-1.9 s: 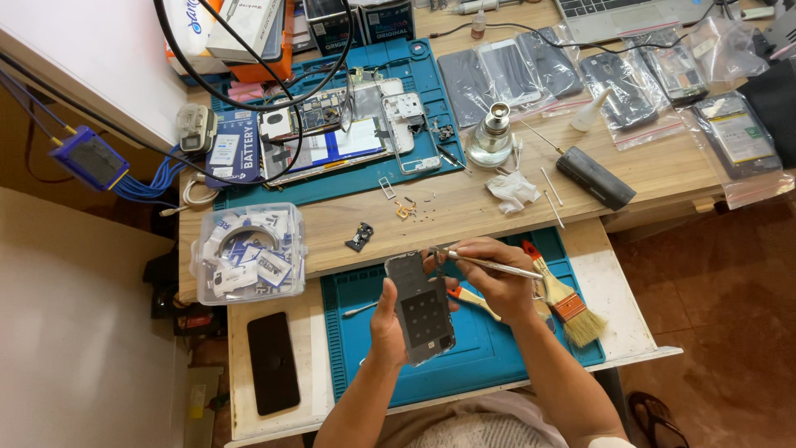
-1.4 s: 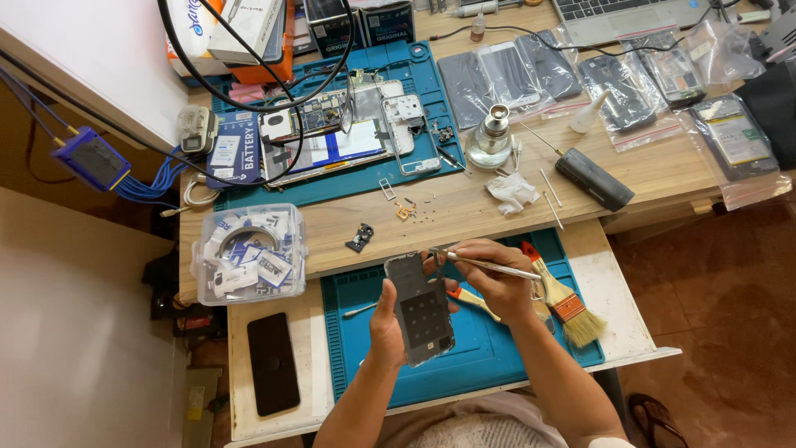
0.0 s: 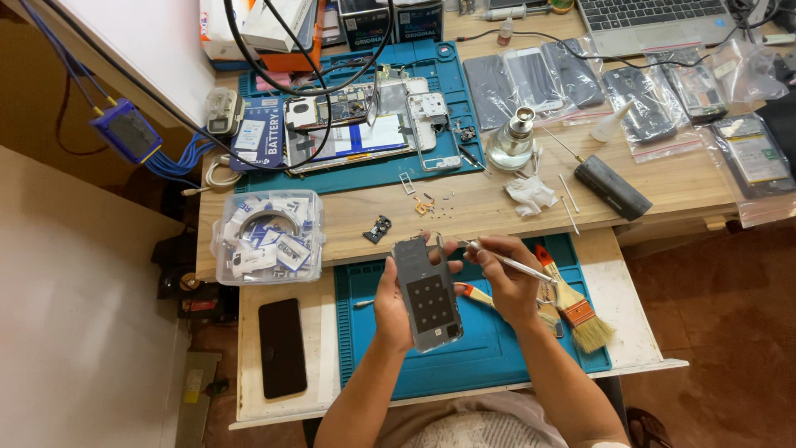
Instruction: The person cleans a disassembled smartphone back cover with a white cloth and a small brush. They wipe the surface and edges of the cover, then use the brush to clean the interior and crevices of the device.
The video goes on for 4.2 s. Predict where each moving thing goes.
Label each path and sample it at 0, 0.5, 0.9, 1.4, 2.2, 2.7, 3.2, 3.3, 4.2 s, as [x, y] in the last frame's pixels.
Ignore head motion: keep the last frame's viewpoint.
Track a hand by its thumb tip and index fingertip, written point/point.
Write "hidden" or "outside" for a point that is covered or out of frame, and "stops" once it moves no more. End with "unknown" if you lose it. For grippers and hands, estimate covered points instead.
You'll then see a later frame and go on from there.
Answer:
silver pen-shaped precision knife: [509, 261] [471, 276] stops
right hand: [478, 253]/[479, 241] [445, 261]/[448, 253] [445, 256]/[442, 251] [442, 264]/[440, 256] [445, 261]/[443, 254] stops

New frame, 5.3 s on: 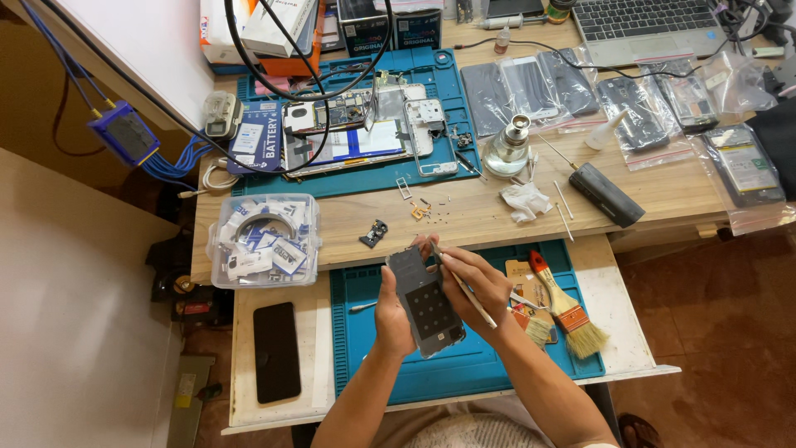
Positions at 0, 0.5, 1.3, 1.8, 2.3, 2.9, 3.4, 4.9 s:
left hand: [384, 266]/[428, 238] [387, 267]/[426, 237] [384, 264]/[427, 241] [384, 262]/[425, 239] [383, 260]/[419, 236] [385, 258]/[424, 236] [385, 259]/[426, 239] [405, 271]/[392, 241]
right hand: [445, 268]/[442, 260] [446, 264]/[442, 258] [448, 265]/[445, 260] [450, 265]/[445, 258] [449, 264]/[446, 261] [447, 261]/[445, 256] [447, 262]/[445, 255] [447, 286]/[447, 278]

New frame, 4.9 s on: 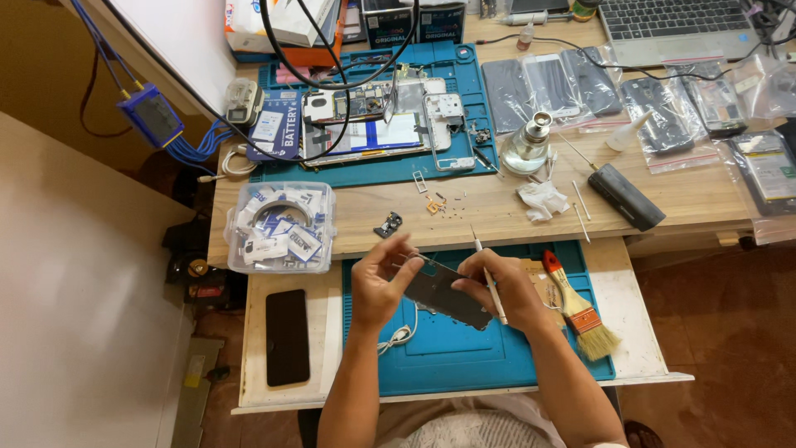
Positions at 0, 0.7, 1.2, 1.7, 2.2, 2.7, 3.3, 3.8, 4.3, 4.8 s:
smartphone back cover: [438, 289] [467, 277] [478, 264] [486, 252] [492, 248] [482, 258] stops
silver pen-shaped precision knife: [490, 279] [545, 258] [551, 262] [535, 280] [540, 279] [528, 286] stops
left hand: [421, 262]/[408, 233] [421, 264]/[426, 264] [420, 261]/[428, 257] [422, 260]/[429, 255] [424, 254]/[431, 246] [421, 257]/[426, 256] [421, 256]/[428, 254] [422, 247]/[420, 242] stops
right hand: [461, 280]/[462, 272] [502, 253]/[519, 237] [506, 243]/[531, 221] [498, 247]/[509, 246] [509, 242]/[517, 243] [490, 255]/[505, 259] [496, 251]/[510, 258] [500, 249]/[511, 260] [494, 249]/[505, 260] [499, 244]/[509, 256]

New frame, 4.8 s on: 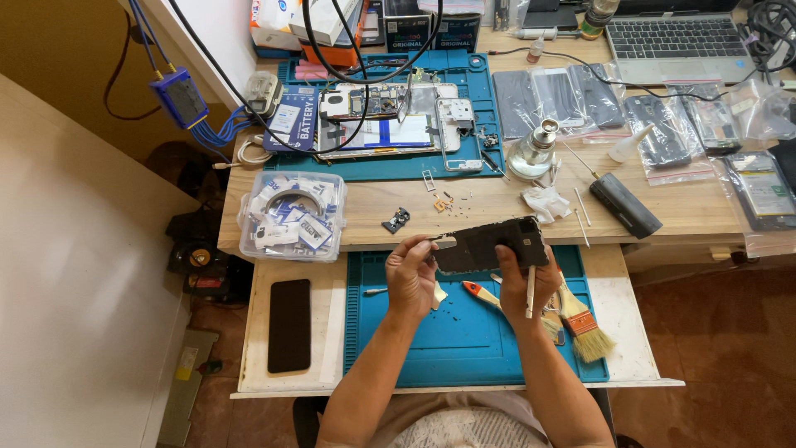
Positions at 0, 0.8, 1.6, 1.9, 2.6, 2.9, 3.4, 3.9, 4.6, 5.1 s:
left hand: [427, 243]/[429, 236] [425, 242]/[424, 238] [424, 241]/[424, 238] [423, 242]/[422, 237] [423, 243]/[420, 238] [422, 241]/[421, 238] [437, 248]/[437, 241] [438, 254]/[442, 258] [430, 256]/[436, 234] [436, 257]/[429, 225]

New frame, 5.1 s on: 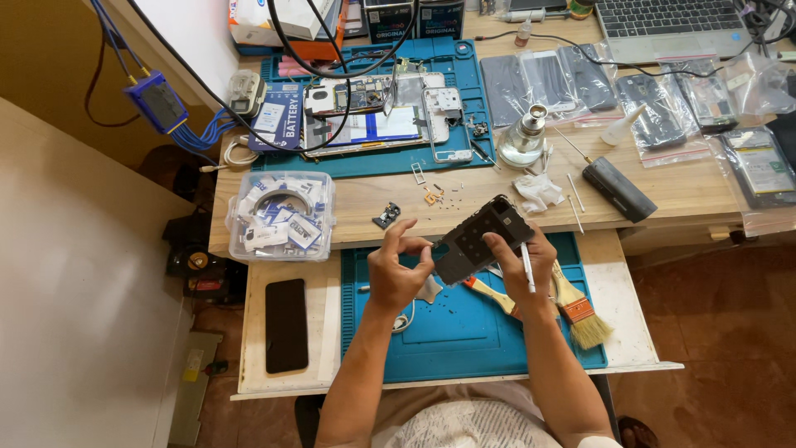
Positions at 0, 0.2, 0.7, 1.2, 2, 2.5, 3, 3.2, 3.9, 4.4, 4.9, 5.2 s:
smartphone back cover: [479, 240] [479, 240] [496, 229] [443, 268] [439, 262] [453, 253] [447, 258] [449, 254] [417, 255] [425, 259] stops
silver pen-shaped precision knife: [526, 258] [526, 257] [545, 255] [473, 292] [498, 255] [514, 252] [510, 251] [510, 253] [478, 272] [462, 264] [456, 263] [455, 262]
left hand: [426, 250]/[416, 219] [423, 252]/[412, 217] [407, 234]/[415, 223] [401, 229]/[430, 220] [423, 239]/[423, 227] [431, 243]/[424, 211] [392, 229]/[417, 251] [412, 236]/[403, 215] [428, 257]/[420, 211] [440, 265]/[428, 216] [437, 256]/[422, 219] [439, 256]/[423, 219]
right hand: [492, 236]/[502, 233] [491, 235]/[502, 233] [516, 226]/[524, 220] [440, 301]/[434, 297] [457, 251]/[469, 237] [473, 242]/[488, 230] [471, 242]/[482, 228] [469, 242]/[482, 231] [466, 254]/[459, 232] [445, 253]/[446, 238] [442, 253]/[437, 243] [442, 253]/[435, 242]

